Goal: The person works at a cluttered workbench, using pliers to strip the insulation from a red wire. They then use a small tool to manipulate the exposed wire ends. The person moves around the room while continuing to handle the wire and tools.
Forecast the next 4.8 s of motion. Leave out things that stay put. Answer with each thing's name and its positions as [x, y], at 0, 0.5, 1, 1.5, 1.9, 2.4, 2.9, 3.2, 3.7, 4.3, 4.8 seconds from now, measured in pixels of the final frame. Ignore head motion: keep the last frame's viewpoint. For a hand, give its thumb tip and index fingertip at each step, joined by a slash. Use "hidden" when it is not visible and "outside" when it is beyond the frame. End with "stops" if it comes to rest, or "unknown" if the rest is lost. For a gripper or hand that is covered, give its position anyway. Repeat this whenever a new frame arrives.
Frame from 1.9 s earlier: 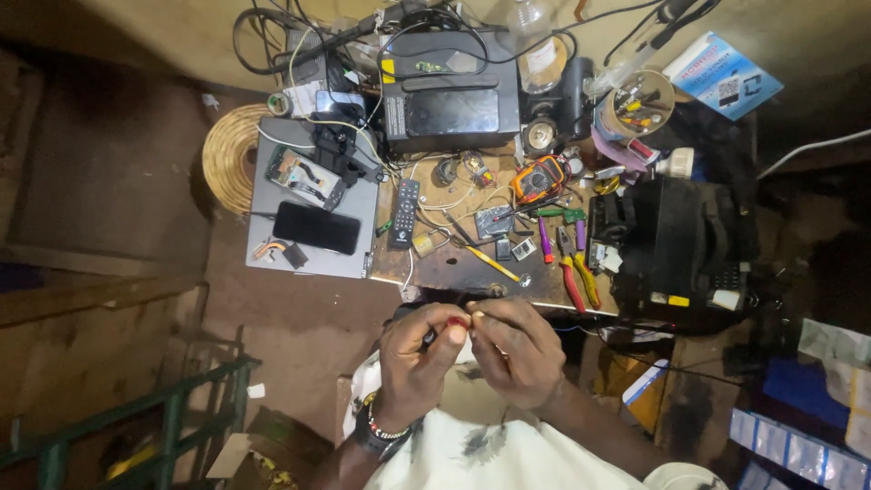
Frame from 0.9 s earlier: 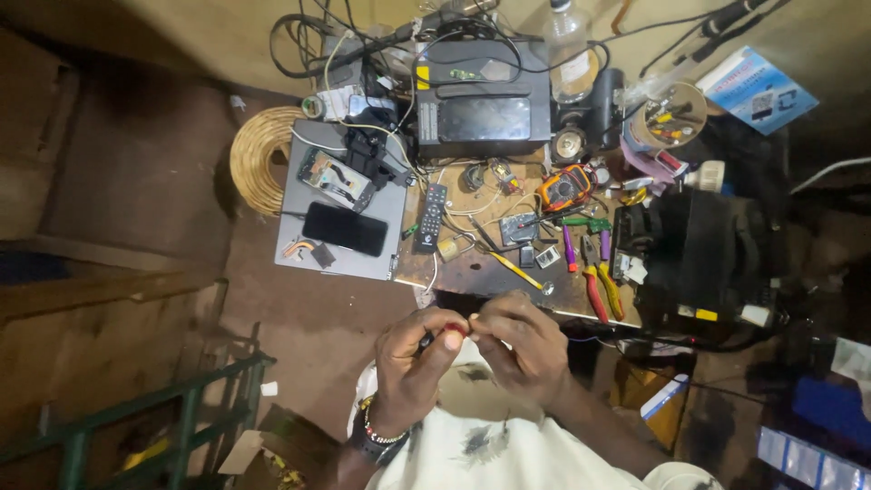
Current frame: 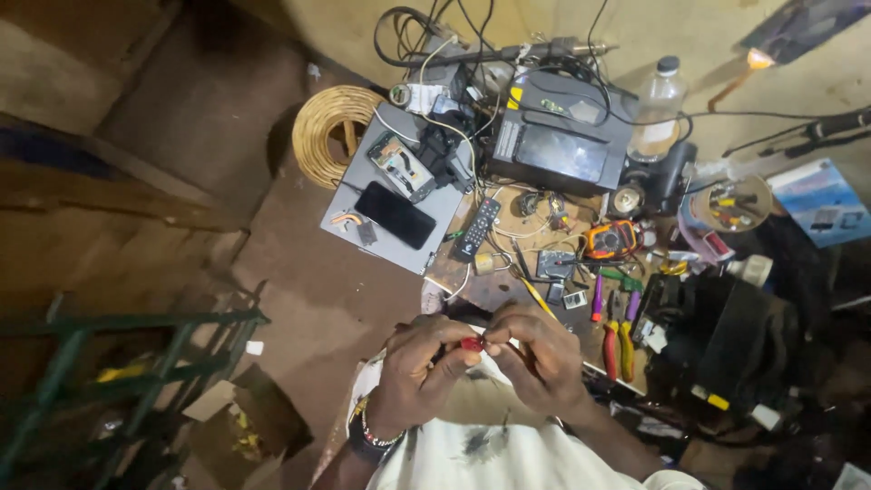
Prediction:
small red wire piece: [472, 344] [496, 401] [493, 431] [333, 331] [96, 292] [32, 387] outside outside outside outside outside
left hand: [475, 353]/[476, 344] [503, 417]/[494, 397] [498, 442]/[493, 412] [319, 338]/[339, 340] [93, 297]/[123, 300] outside/[42, 382] outside outside outside outside outside
right hand: [492, 344]/[491, 335] [518, 408]/[512, 394] [511, 442]/[508, 427] [346, 336]/[342, 319] [58, 304]/[103, 293] [76, 363]/[40, 383] outside outside outside outside outside

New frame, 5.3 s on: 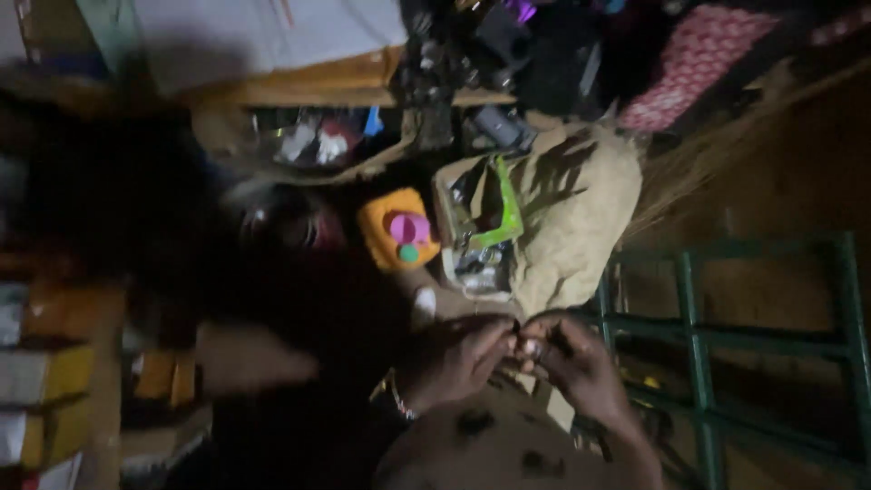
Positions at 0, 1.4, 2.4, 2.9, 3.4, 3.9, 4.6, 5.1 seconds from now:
small red wire piece: [517, 340] hidden [158, 112] hidden hidden hidden [132, 86] [120, 96]
left hand: [508, 343]/[515, 324] [242, 165]/[262, 163] [135, 98]/[162, 121] [136, 94]/[159, 117] [142, 130]/[165, 117] [111, 87]/[149, 84] [108, 67]/[139, 117] [116, 82]/[119, 128]
right hand: [530, 343]/[528, 340] [263, 173]/[261, 165] [151, 120]/[165, 118] [155, 122]/[151, 102] [107, 83]/[112, 82] [174, 110]/[158, 115] [124, 89]/[140, 89] [108, 91]/[120, 87]

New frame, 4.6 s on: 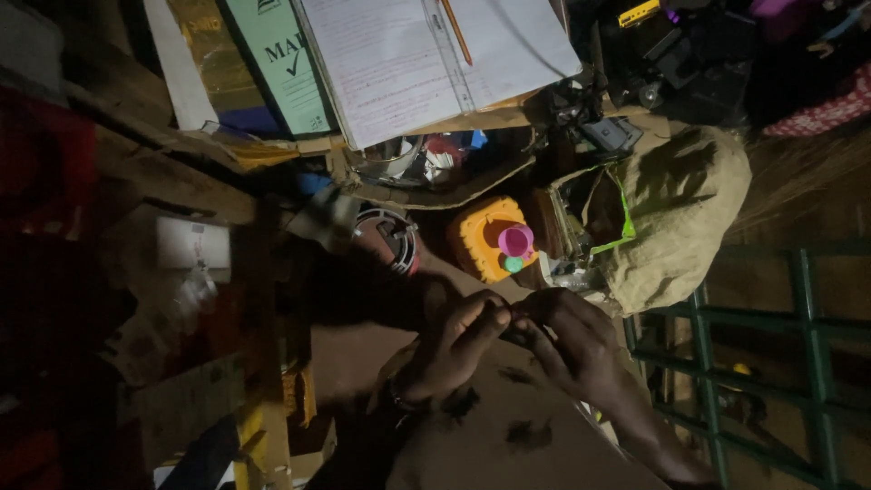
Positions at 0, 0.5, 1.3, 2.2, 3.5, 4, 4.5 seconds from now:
left hand: [507, 310]/[507, 331] [494, 312]/[487, 343] [500, 319]/[487, 354] [495, 316]/[487, 346] [589, 331]/[595, 327] [675, 322]/[700, 318] outside/[869, 386]
right hand: [524, 325]/[517, 312] [519, 334]/[506, 319] [505, 347]/[527, 346] [517, 342]/[510, 324] [784, 411]/[757, 419] [826, 426]/[863, 393] outside

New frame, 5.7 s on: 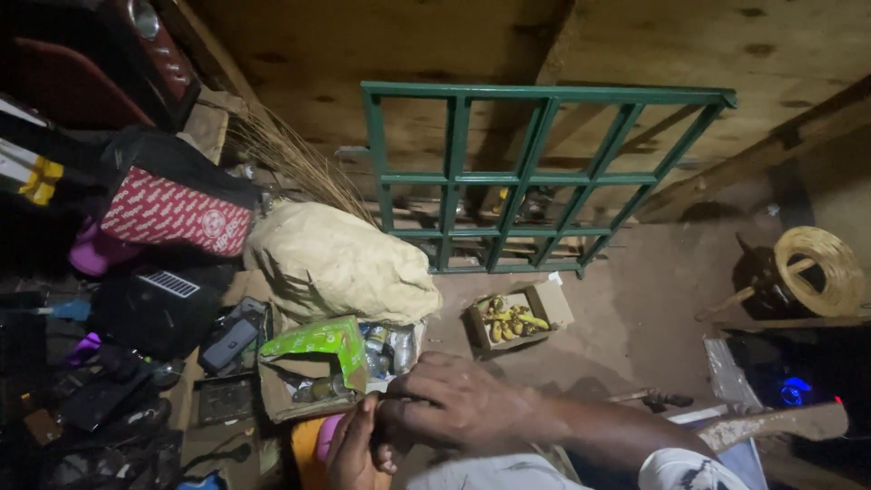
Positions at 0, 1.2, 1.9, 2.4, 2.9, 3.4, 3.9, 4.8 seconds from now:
small red wire piece: hidden hidden outside outside outside outside outside [587, 390]
left hand: [368, 403]/[383, 399] [393, 377]/[416, 383] outside outside outside outside outside [571, 377]/[546, 400]
right hand: [406, 451]/[382, 405] [423, 379]/[430, 375] outside outside outside outside outside [618, 393]/[613, 390]

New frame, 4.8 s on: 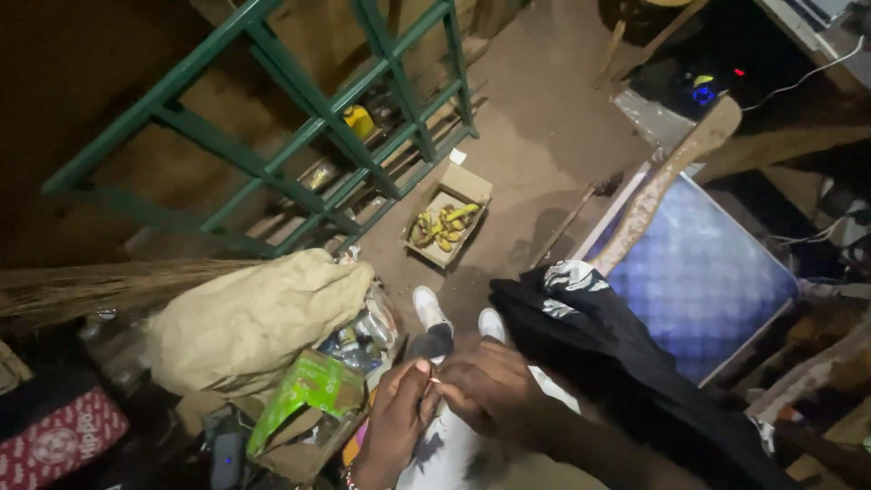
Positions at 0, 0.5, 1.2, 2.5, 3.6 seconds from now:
small red wire piece: [433, 380] [398, 315] outside outside outside
left hand: [426, 360]/[415, 403] [390, 297]/[390, 335] outside/[575, 28] outside outside
right hand: [442, 386]/[442, 379] [408, 324]/[410, 326] outside outside outside

